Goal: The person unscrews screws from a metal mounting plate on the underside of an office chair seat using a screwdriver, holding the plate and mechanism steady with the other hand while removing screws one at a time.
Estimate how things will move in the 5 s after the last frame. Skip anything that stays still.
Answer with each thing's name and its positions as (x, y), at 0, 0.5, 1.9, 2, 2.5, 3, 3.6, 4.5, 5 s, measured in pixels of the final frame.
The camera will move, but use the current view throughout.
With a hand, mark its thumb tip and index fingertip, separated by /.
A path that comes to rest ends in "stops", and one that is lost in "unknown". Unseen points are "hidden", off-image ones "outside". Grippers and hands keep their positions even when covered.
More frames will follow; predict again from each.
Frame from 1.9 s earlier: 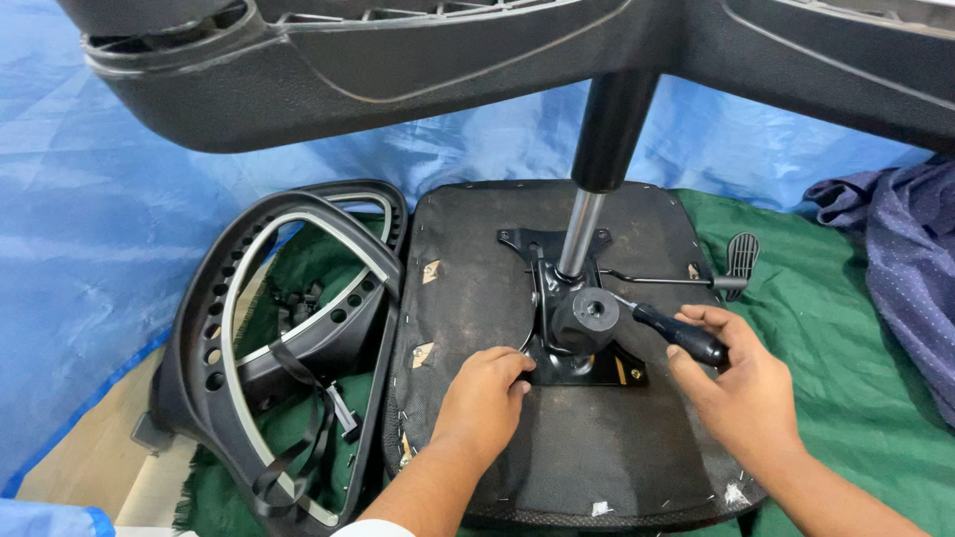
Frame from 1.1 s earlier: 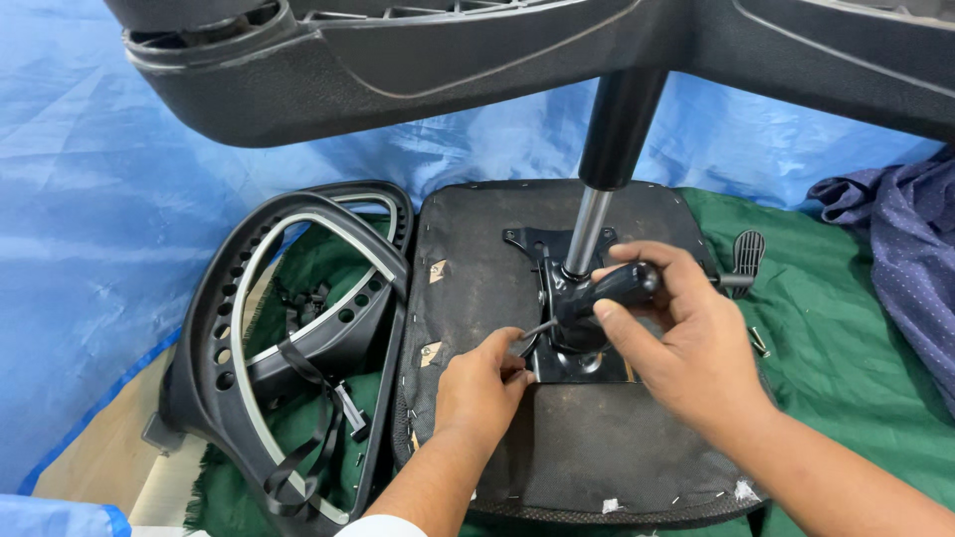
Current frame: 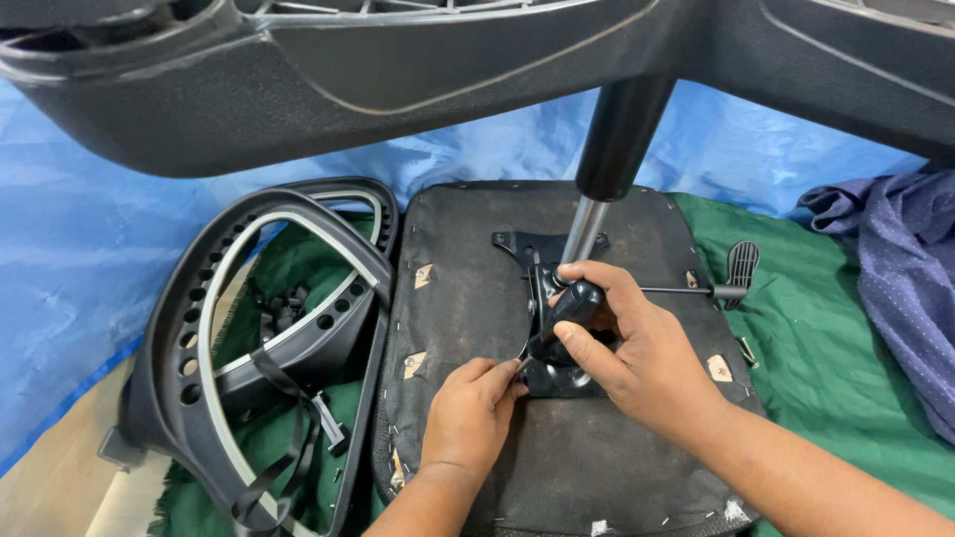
black-handled screwdriver: (564, 316) (565, 319) (546, 340) (550, 337) (554, 330) (550, 329) (540, 337) stops
left hand: (521, 386)/(519, 365) (520, 387)/(518, 371) (523, 384)/(512, 379) (523, 384)/(514, 380) (524, 385)/(513, 380) (523, 384)/(513, 380) (517, 385)/(515, 375) (515, 387)/(503, 387) (513, 390)/(506, 384)
right hand: (564, 334)/(570, 275) (562, 333)/(567, 275) (551, 337)/(550, 308) (559, 329)/(558, 297) (570, 325)/(556, 295) (572, 328)/(545, 294) (554, 336)/(536, 305) (575, 330)/(563, 288) (561, 346)/(561, 309)

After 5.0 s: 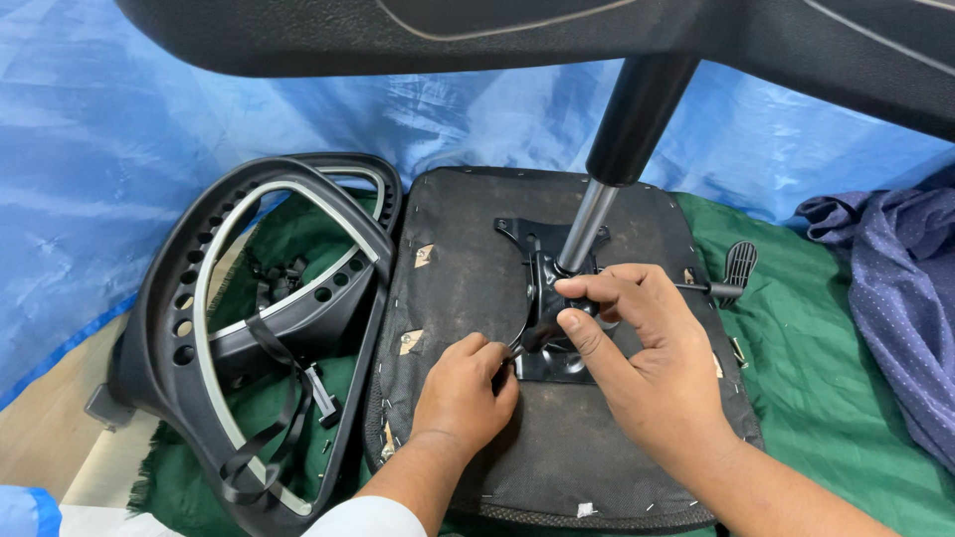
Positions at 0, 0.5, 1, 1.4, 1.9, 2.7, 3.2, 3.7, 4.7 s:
black-handled screwdriver: (552, 315) (554, 310) (558, 316) (560, 313) (558, 310) (555, 317) (561, 316) (586, 313) (553, 320)
left hand: (510, 371)/(503, 366) (509, 371)/(506, 363) (511, 372)/(507, 359) (509, 370)/(497, 371) (505, 379)/(495, 369) (504, 382)/(493, 371) (508, 400)/(508, 354) (523, 450)/(515, 365) (512, 461)/(521, 387)
right hand: (566, 322)/(567, 286) (577, 318)/(570, 270) (576, 327)/(571, 284) (597, 319)/(574, 275) (576, 316)/(581, 264) (579, 325)/(571, 276) (531, 369)/(576, 277) (619, 296)/(615, 273) (576, 310)/(573, 272)

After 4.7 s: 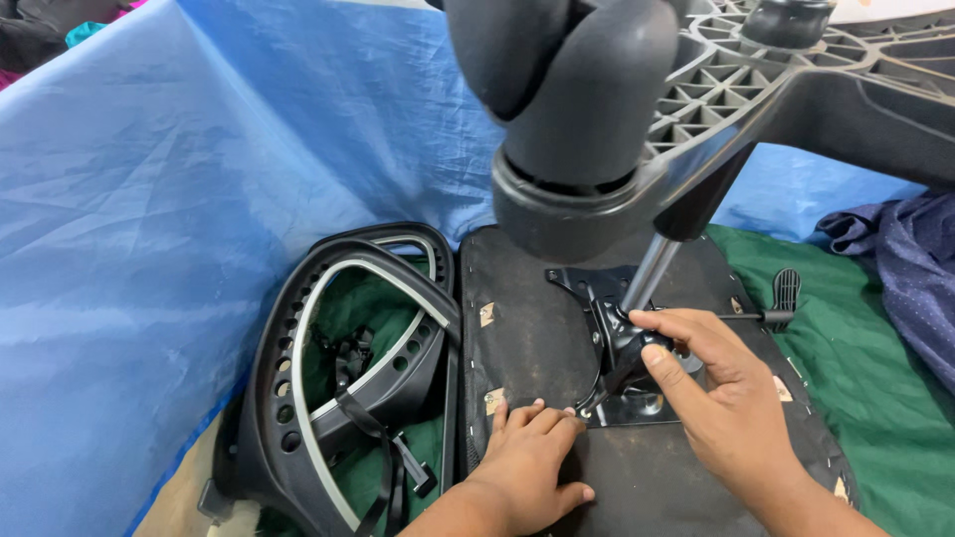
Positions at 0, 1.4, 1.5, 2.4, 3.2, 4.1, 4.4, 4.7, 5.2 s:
left hand: (586, 499)/(579, 424) (581, 456)/(562, 408) stops
right hand: (646, 357)/(637, 321) (636, 376)/(629, 345) (636, 377)/(629, 348) (655, 376)/(644, 333) (663, 374)/(649, 327) (674, 368)/(648, 336) (652, 385)/(644, 344) (674, 378)/(649, 336) (661, 379)/(648, 331)

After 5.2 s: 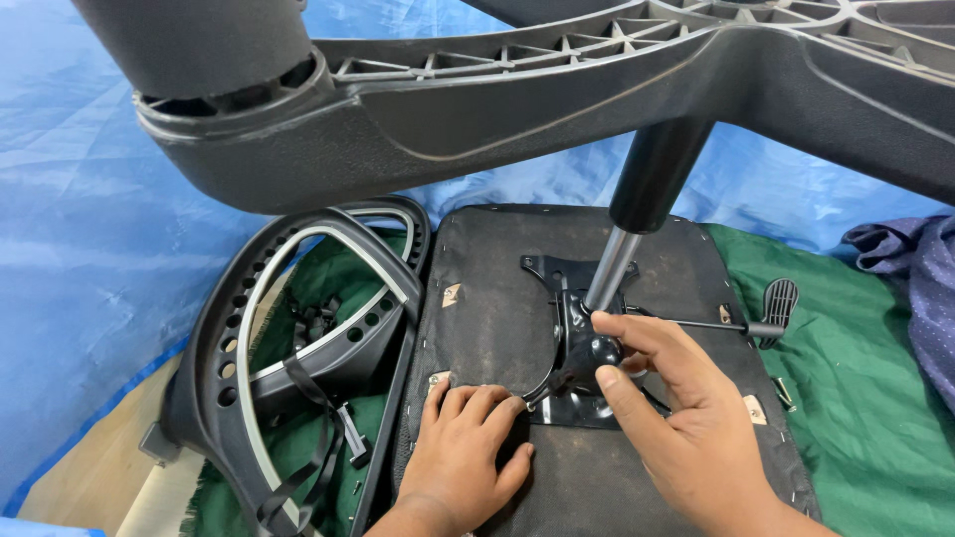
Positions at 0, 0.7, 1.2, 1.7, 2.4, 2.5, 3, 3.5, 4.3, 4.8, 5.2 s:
black-handled screwdriver: (582, 361) (581, 363) (576, 366) (578, 364) (571, 372) (565, 368) (573, 359) (558, 371) (551, 367) stops
left hand: (527, 452)/(517, 403) (526, 450)/(518, 403) (526, 449)/(518, 405) (526, 451)/(519, 404) (525, 451)/(519, 406) (524, 449)/(521, 405) (521, 462)/(515, 401) (514, 469)/(517, 409) (517, 507)/(526, 414) stops
right hand: (606, 381)/(599, 327) (611, 374)/(597, 327) (593, 381)/(588, 335) (600, 382)/(596, 335) (605, 382)/(585, 356) (577, 380)/(580, 342) (617, 354)/(604, 307) (585, 373)/(600, 328) (575, 366)/(585, 325) (561, 372)/(575, 335) (582, 370)/(578, 324)

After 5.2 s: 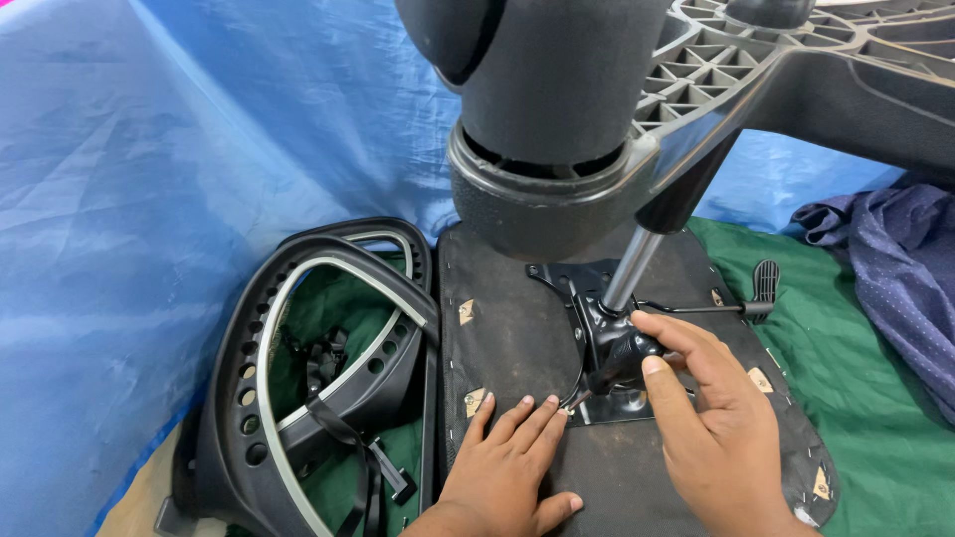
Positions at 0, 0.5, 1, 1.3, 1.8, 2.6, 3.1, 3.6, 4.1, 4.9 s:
left hand: (578, 504)/(557, 413) (580, 500)/(558, 410) (579, 498)/(556, 412) (581, 497)/(560, 410) (583, 500)/(561, 411) (577, 484)/(559, 411) stops
right hand: (648, 368)/(636, 326) (647, 370)/(655, 328) (645, 379)/(656, 347) (663, 374)/(664, 324) (644, 376)/(649, 340) (645, 377)/(655, 327) (641, 373)/(644, 336) (666, 366)/(665, 313) (651, 366)/(658, 324) (661, 360)/(667, 312)

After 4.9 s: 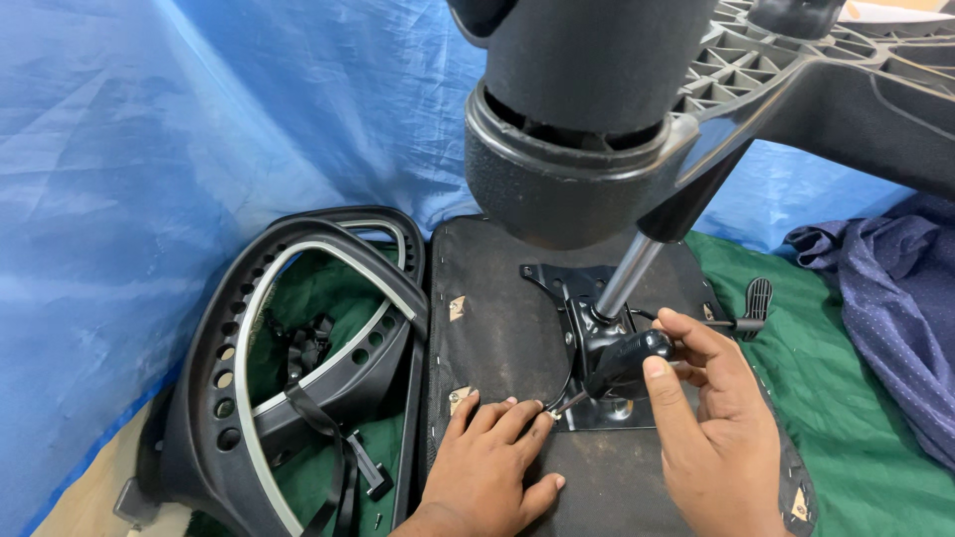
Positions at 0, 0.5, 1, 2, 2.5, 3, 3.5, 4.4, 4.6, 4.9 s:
right hand: (653, 367)/(663, 320) (629, 375)/(641, 342) (643, 375)/(646, 333) (649, 371)/(657, 328) (629, 378)/(639, 343) (642, 379)/(650, 337) (667, 374)/(656, 328) (632, 381)/(649, 338) (640, 379)/(656, 334) (657, 383)/(650, 339)

